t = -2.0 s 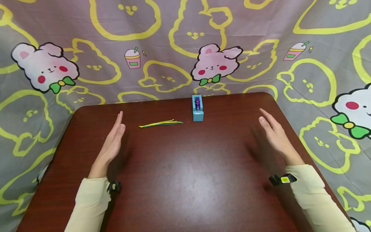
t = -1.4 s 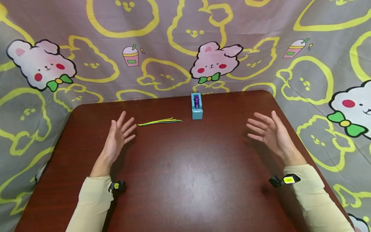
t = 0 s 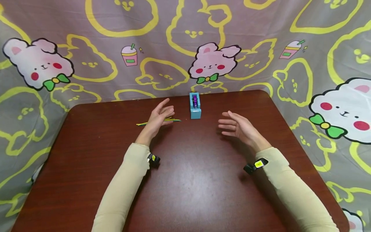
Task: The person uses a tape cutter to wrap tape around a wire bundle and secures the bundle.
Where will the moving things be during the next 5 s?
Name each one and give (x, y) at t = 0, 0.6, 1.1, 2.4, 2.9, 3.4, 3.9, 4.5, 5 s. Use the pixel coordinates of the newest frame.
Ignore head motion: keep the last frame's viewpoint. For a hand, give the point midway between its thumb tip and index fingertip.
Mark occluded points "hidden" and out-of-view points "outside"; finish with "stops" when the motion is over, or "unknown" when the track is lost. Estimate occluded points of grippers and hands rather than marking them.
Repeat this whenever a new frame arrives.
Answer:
left hand: (170, 104) (190, 101) (192, 102) stops
right hand: (225, 113) (207, 108) (199, 107) (195, 107) (195, 107) (195, 106) (196, 107) (196, 109) (196, 112)

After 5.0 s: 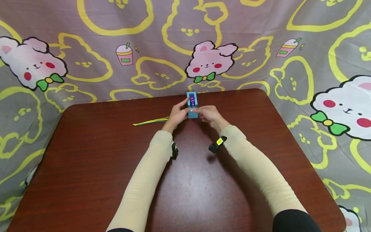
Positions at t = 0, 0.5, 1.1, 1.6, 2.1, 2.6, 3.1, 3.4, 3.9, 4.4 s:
clear tape strip: hidden hidden (194, 111) (194, 113) (194, 114) (195, 116) (195, 117) (195, 118) (195, 119) (195, 121)
right hand: (193, 111) (193, 113) (194, 115) (194, 117) (193, 119) (193, 122) (195, 124) (195, 126) (194, 129) (194, 133)

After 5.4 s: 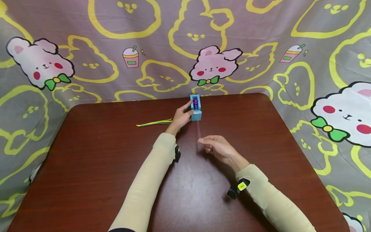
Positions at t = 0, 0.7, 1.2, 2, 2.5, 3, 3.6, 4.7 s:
clear tape strip: (198, 127) (199, 129) (199, 130) (200, 133) (200, 136) (199, 139) (199, 142) (200, 144)
left hand: (193, 104) (193, 104) (193, 105) (193, 105) (193, 105) (193, 105) (193, 105) (158, 118)
right hand: (199, 142) (199, 145) (200, 149) (202, 156) (202, 160) (202, 167) (201, 175) (204, 177)

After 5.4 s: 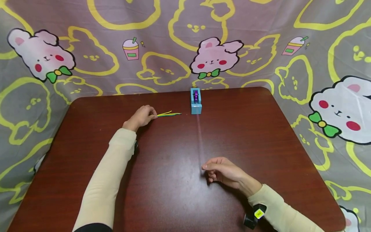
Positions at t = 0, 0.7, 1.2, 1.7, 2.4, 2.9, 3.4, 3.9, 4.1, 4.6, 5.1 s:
yellow and green wire bundle: (158, 115) (157, 116) (157, 115) (156, 114) (156, 116) (161, 120) (173, 131) (189, 140) (194, 145) (199, 157) (201, 162)
left hand: (156, 116) (154, 117) (154, 117) (153, 117) (155, 118) (160, 122) (172, 133) (188, 142) (193, 147) (199, 161) (199, 166)

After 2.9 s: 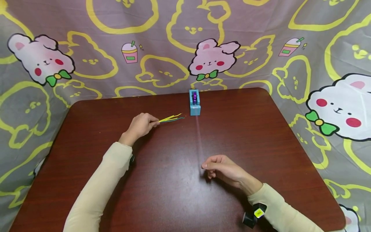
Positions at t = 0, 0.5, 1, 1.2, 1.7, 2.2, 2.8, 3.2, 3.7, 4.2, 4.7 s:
yellow and green wire bundle: (160, 121) (172, 132) (188, 141) (194, 145) (199, 157) (200, 162) (201, 161) (201, 160) stops
left hand: (159, 123) (172, 133) (188, 142) (193, 147) (198, 161) (199, 166) (199, 166) (200, 164) (200, 164) (200, 161) (199, 161)
right hand: (203, 169) (203, 169) (204, 169) (204, 170) (204, 171) (200, 169) (202, 168) (204, 170) (204, 165) (205, 157) (208, 163)

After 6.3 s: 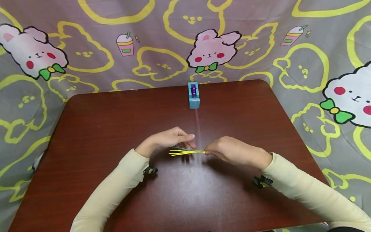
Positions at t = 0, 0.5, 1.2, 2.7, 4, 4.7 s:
yellow and green wire bundle: (202, 151) (202, 151) (202, 149) (200, 149) (203, 145) (199, 142)
left hand: (195, 144) (195, 155) (195, 154) (194, 151) (197, 150) (196, 147)
right hand: (210, 157) (209, 153) (207, 152) (209, 154) (211, 144) (206, 143)

